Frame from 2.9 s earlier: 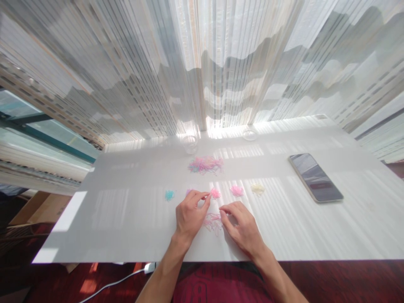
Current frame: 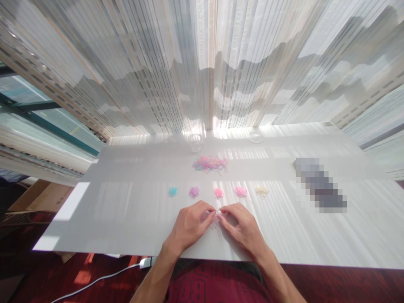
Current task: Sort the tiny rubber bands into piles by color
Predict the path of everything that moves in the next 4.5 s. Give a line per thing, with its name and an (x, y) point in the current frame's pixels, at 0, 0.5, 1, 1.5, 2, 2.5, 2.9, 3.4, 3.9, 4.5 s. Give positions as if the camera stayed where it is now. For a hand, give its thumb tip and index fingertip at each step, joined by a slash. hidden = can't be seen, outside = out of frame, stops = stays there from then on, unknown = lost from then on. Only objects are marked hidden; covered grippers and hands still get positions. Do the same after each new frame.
light pink rubber band: hidden hidden (225, 208) (242, 196) (243, 195) hidden hidden hidden hidden hidden
coral pink rubber band: hidden hidden hidden hidden hidden hidden hidden hidden (218, 215) (216, 206)
left hand: (212, 214)/(214, 215) (211, 215)/(214, 216) (209, 213)/(210, 212) (202, 214)/(205, 216) (204, 217)/(206, 218) (206, 218)/(210, 218) (215, 217)/(217, 215) (215, 217)/(217, 218) (215, 216)/(218, 216) (212, 208)/(215, 209)
right hand: (221, 215)/(220, 214) (223, 216)/(220, 216) (228, 209)/(226, 210) (244, 198)/(242, 199) (245, 196)/(244, 197) (238, 205)/(236, 204) (226, 217)/(224, 219) (225, 217)/(225, 221) (230, 216)/(227, 217) (230, 215)/(227, 216)

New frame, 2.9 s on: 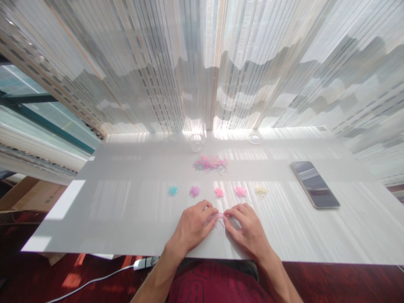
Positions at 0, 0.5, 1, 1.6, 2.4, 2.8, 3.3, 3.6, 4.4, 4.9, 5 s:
coral pink rubber band: hidden hidden (219, 214) (217, 206) (218, 194) (220, 192) hidden hidden hidden hidden hidden
left hand: (215, 216)/(218, 214) (215, 216)/(217, 217) (216, 216)/(219, 215) (213, 208)/(216, 208) (214, 197)/(217, 193) (217, 194)/(220, 191) (214, 197)/(217, 192) (212, 200)/(214, 198) (210, 194)/(215, 191) (210, 212)/(216, 208) (211, 215)/(215, 212)

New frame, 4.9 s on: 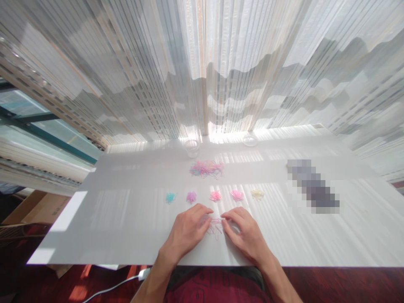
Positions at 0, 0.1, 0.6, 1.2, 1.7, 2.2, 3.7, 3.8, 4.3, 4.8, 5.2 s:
coral pink rubber band: hidden hidden hidden hidden hidden (221, 221) (240, 202) (238, 203) (219, 199) (214, 199) hidden
pink rubber band: hidden hidden hidden hidden hidden (216, 220) (219, 220) (219, 220) (215, 219) (213, 217) (210, 202)
left hand: (207, 217)/(213, 213) (208, 221)/(212, 218) (212, 223)/(215, 221) (212, 221)/(215, 222) (212, 222)/(216, 223) (212, 223)/(216, 223) (215, 223)/(218, 225) (215, 223)/(218, 223) (210, 222)/(214, 223) (209, 219)/(212, 220) (206, 207)/(210, 205)
right hand: (225, 220)/(222, 220) (222, 222)/(220, 222) (223, 220)/(222, 222) (222, 223)/(221, 223) (225, 220)/(222, 222) (225, 221)/(222, 222) (243, 204)/(242, 205) (242, 205)/(240, 205) (222, 199)/(219, 200) (217, 201)/(218, 202) (224, 208)/(223, 209)

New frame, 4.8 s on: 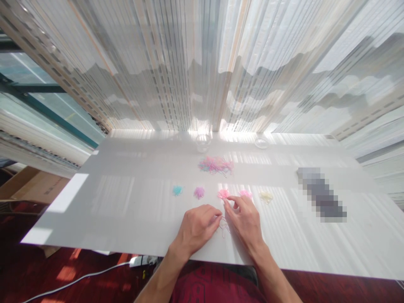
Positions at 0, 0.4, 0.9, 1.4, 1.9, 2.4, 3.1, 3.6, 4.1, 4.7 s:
small tangle of pink and purple rubber bands: (223, 225) (223, 225) (223, 225) (223, 225) (223, 225) (223, 225) (223, 225) (223, 225) (214, 223) (215, 222)
pink rubber band: (222, 215) (219, 199) (221, 198) hidden hidden hidden hidden hidden hidden hidden
left hand: (218, 216)/(221, 217) (215, 204)/(219, 202) (217, 203)/(221, 202) (209, 220)/(210, 207) (209, 246)/(208, 214) (210, 248)/(205, 213) (204, 230)/(207, 214) (205, 225)/(208, 223) (207, 227)/(209, 224) (208, 227)/(212, 226)
right hand: (228, 199)/(227, 200) (235, 207)/(232, 208) (236, 206)/(233, 207) (233, 210)/(230, 209) (223, 227)/(221, 219) (222, 226)/(220, 219) (225, 225)/(222, 219) (227, 232)/(223, 221) (224, 227)/(220, 225) (228, 226)/(224, 225)

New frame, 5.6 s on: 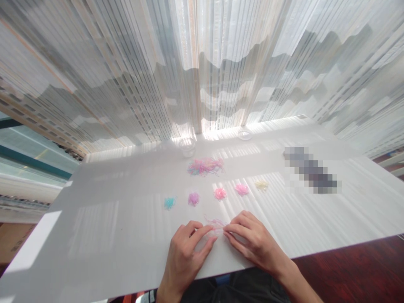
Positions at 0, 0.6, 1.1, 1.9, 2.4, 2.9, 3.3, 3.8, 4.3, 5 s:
purple rubber band: hidden hidden hidden hidden hidden (212, 226) (191, 203) (191, 201) hidden hidden
left hand: (211, 235)/(213, 227) (213, 230)/(218, 228) (213, 231)/(216, 224) (214, 232)/(218, 232) (214, 233)/(217, 233) (208, 229)/(211, 227) (187, 206)/(189, 204) (187, 205)/(188, 204) (206, 227)/(209, 224) (207, 225)/(212, 219)
right hand: (228, 231)/(223, 233) (231, 229)/(225, 230) (234, 223)/(229, 224) (232, 230)/(227, 231) (233, 230)/(227, 232) (233, 232)/(227, 229) (234, 230)/(228, 229) (233, 226)/(229, 229) (234, 223)/(228, 224) (222, 224)/(219, 222)

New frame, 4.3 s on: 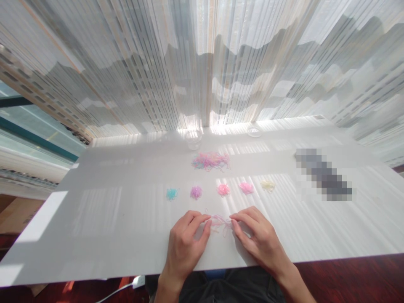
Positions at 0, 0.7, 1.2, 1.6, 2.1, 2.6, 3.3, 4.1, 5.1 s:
left hand: (207, 221)/(210, 219) (209, 220)/(214, 214) (212, 224)/(216, 218) (212, 226)/(216, 224) (212, 227)/(217, 226) (212, 227)/(216, 227) (211, 227)/(216, 225) (211, 226)/(213, 230) (213, 229)/(216, 228)
right hand: (236, 220)/(230, 221) (224, 220)/(221, 217) (225, 224)/(220, 223) (225, 228)/(218, 227) (226, 227)/(221, 225) (228, 227)/(224, 227) stops

